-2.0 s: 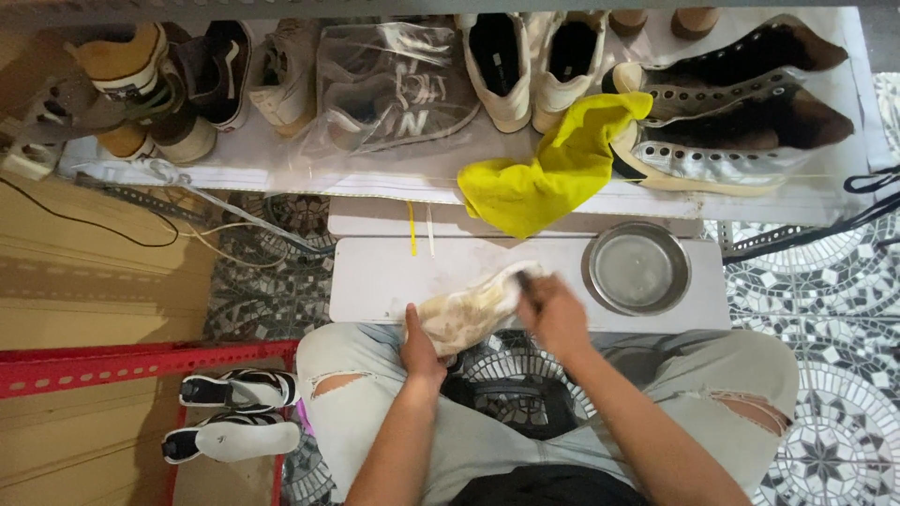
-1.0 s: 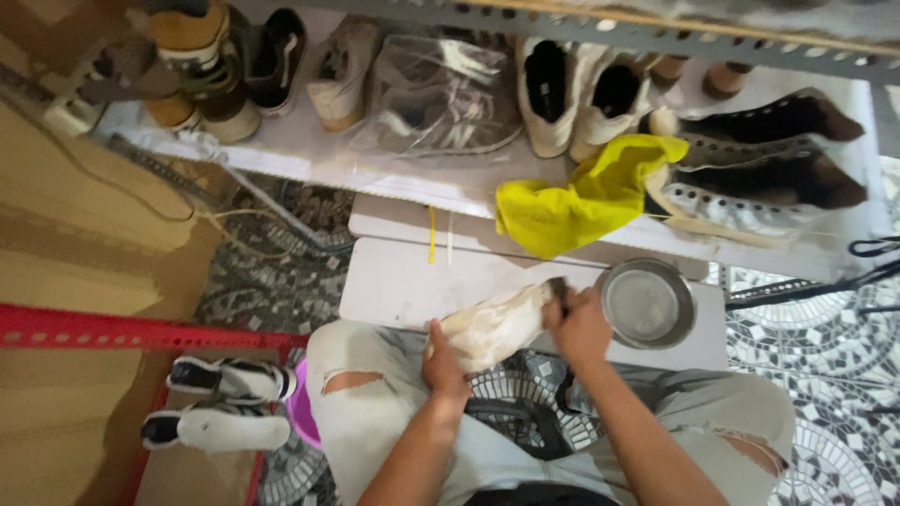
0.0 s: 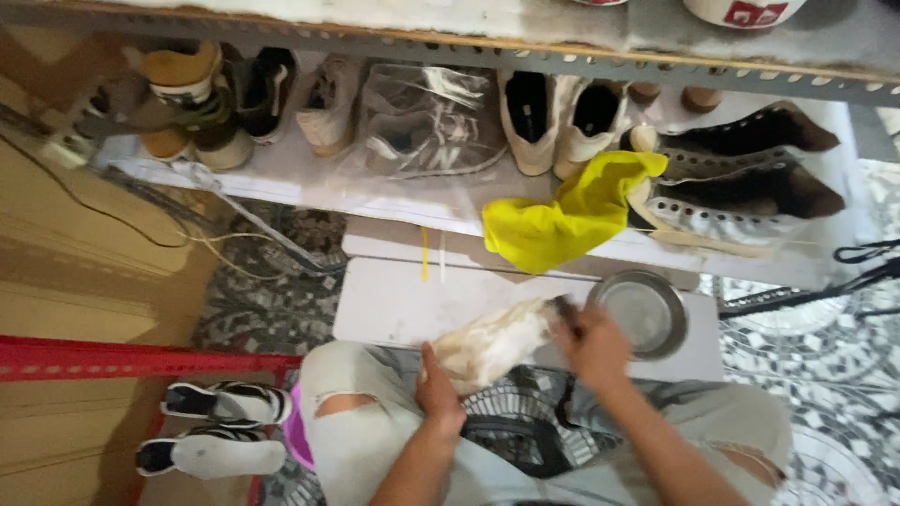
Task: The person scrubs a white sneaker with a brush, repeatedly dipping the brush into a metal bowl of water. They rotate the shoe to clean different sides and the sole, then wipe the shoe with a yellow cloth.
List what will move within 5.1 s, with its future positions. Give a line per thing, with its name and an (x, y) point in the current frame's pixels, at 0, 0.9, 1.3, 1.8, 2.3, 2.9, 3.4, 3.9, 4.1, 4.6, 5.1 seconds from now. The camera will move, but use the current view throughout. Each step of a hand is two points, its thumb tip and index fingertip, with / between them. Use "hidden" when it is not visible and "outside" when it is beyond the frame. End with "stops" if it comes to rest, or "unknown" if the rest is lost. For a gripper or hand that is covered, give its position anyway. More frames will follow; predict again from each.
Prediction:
small dark scrubbing brush: (565, 312) (539, 314) (522, 329) (486, 351) (449, 357) (538, 323) (530, 333) (485, 348) (496, 334) (541, 321) (568, 334)
left hand: (425, 347)/(442, 352) (426, 350)/(438, 354) (430, 351)/(439, 354) (421, 364)/(445, 355) (425, 369)/(448, 359) (424, 369)/(446, 358) (426, 369)/(450, 352) (424, 369)/(445, 356) (423, 370)/(438, 358) (424, 367)/(442, 355) (426, 323)/(433, 326)
right hand: (558, 325)/(573, 331) (534, 323)/(546, 322) (517, 345)/(525, 339) (481, 366)/(494, 360) (452, 373)/(457, 354) (530, 335)/(539, 326) (522, 344)/(529, 344) (481, 361)/(495, 358) (490, 346)/(503, 338) (533, 329)/(542, 329) (571, 337)/(579, 335)

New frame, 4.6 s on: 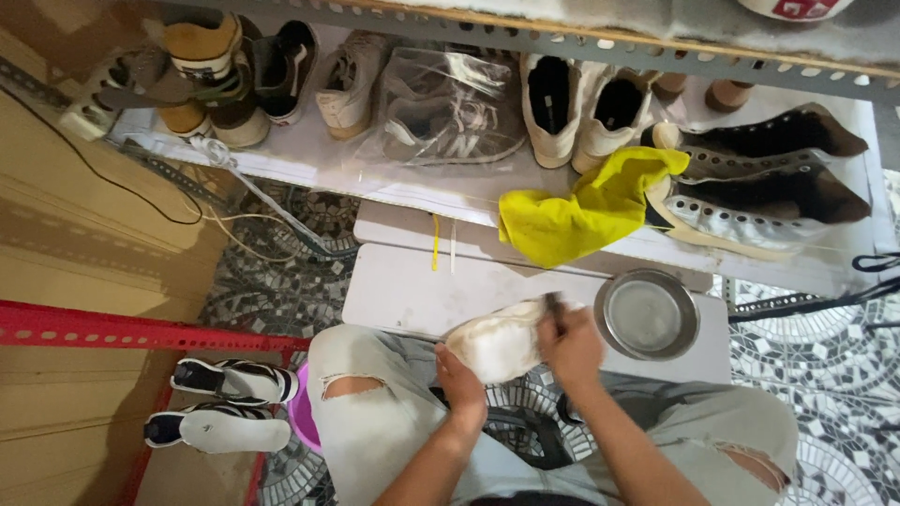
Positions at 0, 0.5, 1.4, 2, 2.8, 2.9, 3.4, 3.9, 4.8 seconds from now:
white sneaker with tan sole: (503, 343) (506, 325) (547, 324) (549, 329) (523, 326) (525, 328) (516, 332) (515, 329) (524, 329)
small dark scrubbing brush: (555, 312) (583, 327) (556, 331) (549, 325) (551, 312) (557, 304) (546, 309) (546, 304) (556, 322)
left hand: (436, 350)/(454, 339) (442, 306)/(448, 309) (537, 307)/(535, 288) (559, 369)/(542, 290) (538, 363)/(517, 294) (538, 370)/(515, 295) (534, 371)/(513, 298) (528, 367)/(510, 295) (539, 362)/(513, 291)
right hand: (547, 319)/(556, 321) (586, 330)/(593, 329) (552, 335)/(561, 336) (553, 331)/(552, 324) (546, 314)/(555, 323) (555, 307)/(559, 310) (539, 314)/(548, 313) (539, 306)/(542, 306) (550, 323)/(553, 339)

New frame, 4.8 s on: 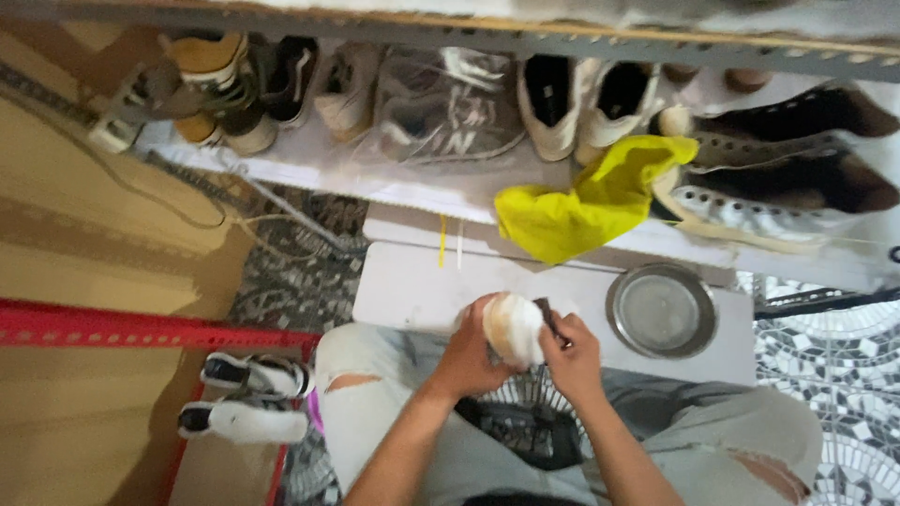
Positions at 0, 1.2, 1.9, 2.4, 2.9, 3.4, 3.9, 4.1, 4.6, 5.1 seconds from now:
white sneaker with tan sole: (512, 330) (512, 318) (504, 319) (514, 308) (501, 359) (530, 335) (514, 351) (500, 351) (488, 340) (484, 337)
small dark scrubbing brush: (548, 322) (543, 320) (545, 329) (587, 327) (568, 364) (588, 350) (597, 328) (568, 335) (539, 328) (534, 328)
left hand: (526, 365)/(501, 293) (523, 347)/(498, 277) (520, 354)/(469, 308) (518, 344)/(499, 324) (514, 322)/(505, 329) (499, 302)/(508, 319) (526, 320)/(502, 328) (503, 319)/(480, 331) (491, 307)/(475, 316) (483, 302)/(470, 311)
right hand: (542, 324)/(546, 339) (542, 320)/(552, 324) (550, 321)/(548, 322) (595, 323)/(592, 321) (577, 357)/(557, 349) (594, 335)/(572, 337) (604, 321)/(605, 313) (569, 348)/(568, 329) (553, 334)/(537, 318) (548, 333)/(533, 317)

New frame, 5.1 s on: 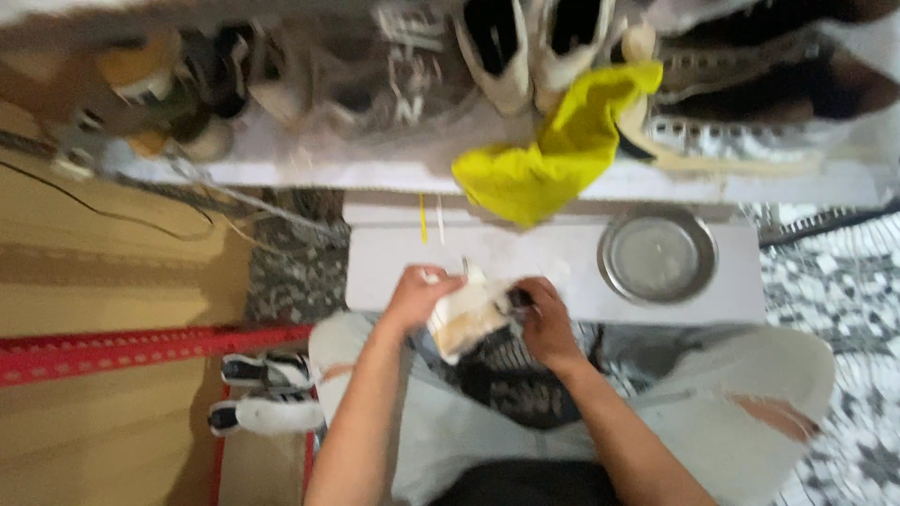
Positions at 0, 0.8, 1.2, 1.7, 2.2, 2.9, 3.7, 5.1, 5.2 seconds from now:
white sneaker with tan sole: (468, 315) (472, 312) (465, 310) (466, 317) (467, 315) (453, 325) (450, 317) (453, 337) (454, 335)
small dark scrubbing brush: (516, 299) (515, 301) (501, 321) (502, 320) (503, 313) (499, 307) (513, 294) (506, 317) (492, 326)
left hand: (463, 280)/(451, 290) (467, 276)/(454, 287) (467, 275)/(454, 284) (465, 277)/(452, 288) (464, 278)/(453, 290) (445, 295)/(432, 304) (430, 297)/(418, 309) (437, 318)/(425, 325) (440, 315)/(430, 324)
right hand: (532, 303)/(514, 289) (532, 299)/(508, 285) (511, 320)/(493, 313) (514, 331)/(499, 306) (514, 322)/(499, 301) (504, 321)/(500, 296) (518, 292)/(512, 283) (516, 319)/(505, 307) (502, 328)/(492, 315)

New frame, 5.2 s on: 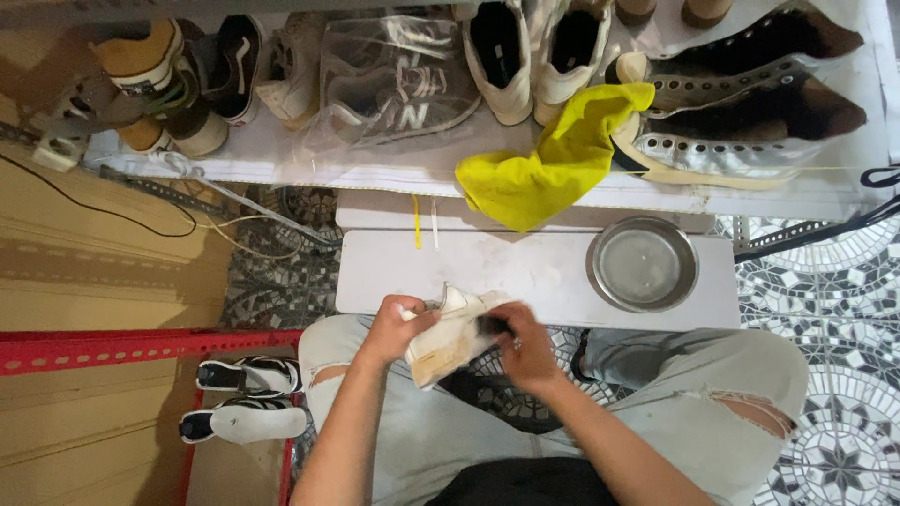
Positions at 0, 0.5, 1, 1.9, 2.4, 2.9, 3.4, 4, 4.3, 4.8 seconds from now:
white sneaker with tan sole: (450, 336) (464, 334) (463, 337) (488, 349) (466, 331) (458, 326) (465, 325) (480, 330) (490, 326) (488, 323)
small dark scrubbing brush: (491, 326) (499, 328) (507, 311) (572, 287) (523, 304) (520, 311) (521, 305) (521, 324) (528, 317) (527, 317)
left hand: (437, 316)/(427, 325) (457, 300)/(446, 315) (451, 309)/(440, 323) (480, 354)/(454, 356) (452, 317)/(433, 322) (444, 307)/(428, 318) (456, 294)/(447, 307) (482, 291)/(458, 309) (484, 285)/(463, 302) (482, 283)/(459, 306)
right hand: (501, 328)/(490, 315) (507, 329)/(493, 317) (520, 311)/(506, 301) (582, 276)/(576, 282) (525, 306)/(529, 302) (521, 311)/(522, 323) (518, 305)/(521, 316) (517, 332)/(517, 334) (522, 327)/(522, 333) (521, 328)/(515, 321)

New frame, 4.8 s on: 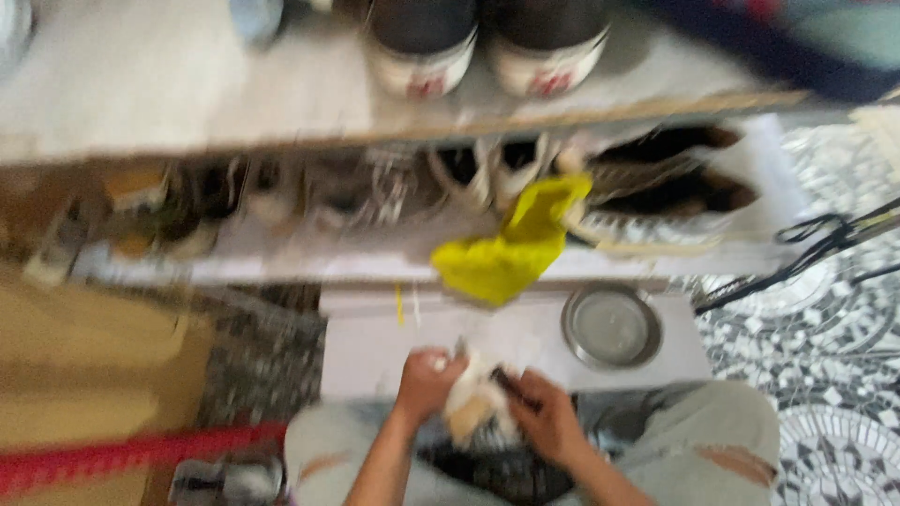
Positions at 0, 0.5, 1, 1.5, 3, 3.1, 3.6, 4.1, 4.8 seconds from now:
white sneaker with tan sole: (474, 398) (465, 402) (457, 401) (460, 405) (450, 385) (450, 379) (492, 365) (493, 369) (493, 381)
small dark scrubbing brush: (510, 388) (500, 397) (490, 391) (499, 388) (549, 358) (555, 353) (551, 343) (513, 360) (525, 399)
left hand: (465, 358)/(444, 383) (457, 362)/(443, 383) (440, 369)/(433, 385) (442, 368)/(434, 387) (413, 382)/(432, 373) (446, 391)/(440, 365) (504, 370)/(484, 363) (500, 369)/(494, 371) (478, 356)/(485, 378)
right hand: (506, 400)/(499, 393) (497, 410)/(494, 402) (482, 397)/(489, 401) (495, 397)/(501, 402) (557, 352)/(554, 355) (569, 349)/(559, 354) (552, 353)/(566, 328) (533, 362)/(513, 345) (543, 388)/(516, 387)

